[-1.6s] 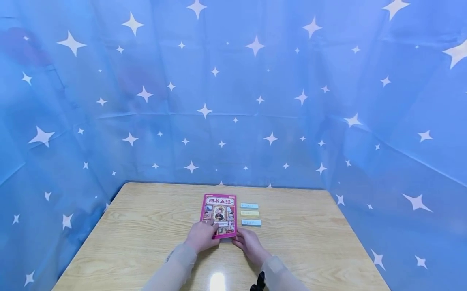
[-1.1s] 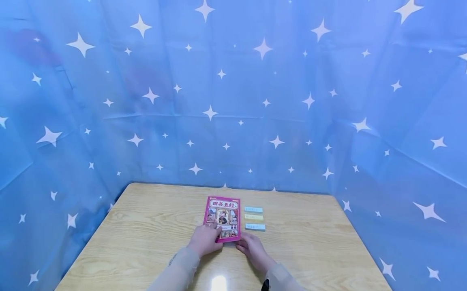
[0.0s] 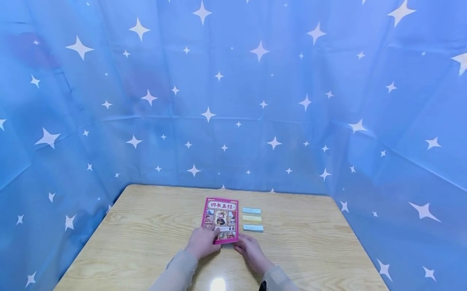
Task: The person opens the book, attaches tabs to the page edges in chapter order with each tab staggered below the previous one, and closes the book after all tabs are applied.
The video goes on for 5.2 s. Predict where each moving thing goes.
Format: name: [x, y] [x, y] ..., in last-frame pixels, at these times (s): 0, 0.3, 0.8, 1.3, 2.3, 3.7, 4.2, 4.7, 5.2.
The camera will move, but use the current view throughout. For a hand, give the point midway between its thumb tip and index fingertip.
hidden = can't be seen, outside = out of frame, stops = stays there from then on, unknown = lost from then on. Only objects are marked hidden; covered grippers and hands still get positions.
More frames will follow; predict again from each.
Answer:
pink illustrated book: [220, 221] [220, 220] [221, 219] [221, 218] [220, 217] [217, 218] [213, 218] [209, 218] [207, 217]
left hand: [226, 238] [226, 238] [232, 232] [237, 232] [231, 230] [214, 225] [208, 224] [203, 224] [208, 227]

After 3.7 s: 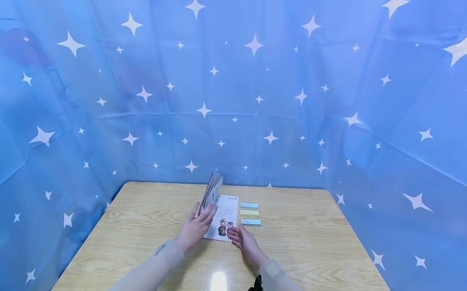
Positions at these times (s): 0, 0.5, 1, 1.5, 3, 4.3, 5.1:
pink illustrated book: [215, 213] [211, 213] [207, 213] stops
left hand: [211, 220] [205, 219] [201, 220] [206, 223] stops
right hand: [242, 227] [242, 227] [242, 227] [242, 227] [241, 227] [236, 221] [219, 223]

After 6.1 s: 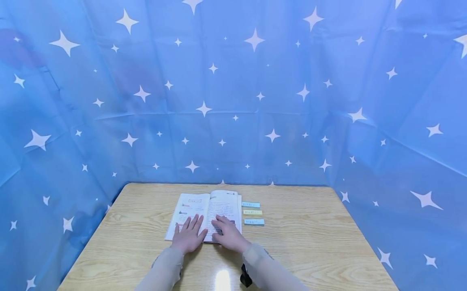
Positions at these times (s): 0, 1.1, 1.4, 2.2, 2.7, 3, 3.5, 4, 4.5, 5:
right hand: [218, 228] [219, 234] [213, 232] [212, 224] [213, 224] [213, 223] [213, 219] [214, 215] [215, 211] [216, 207]

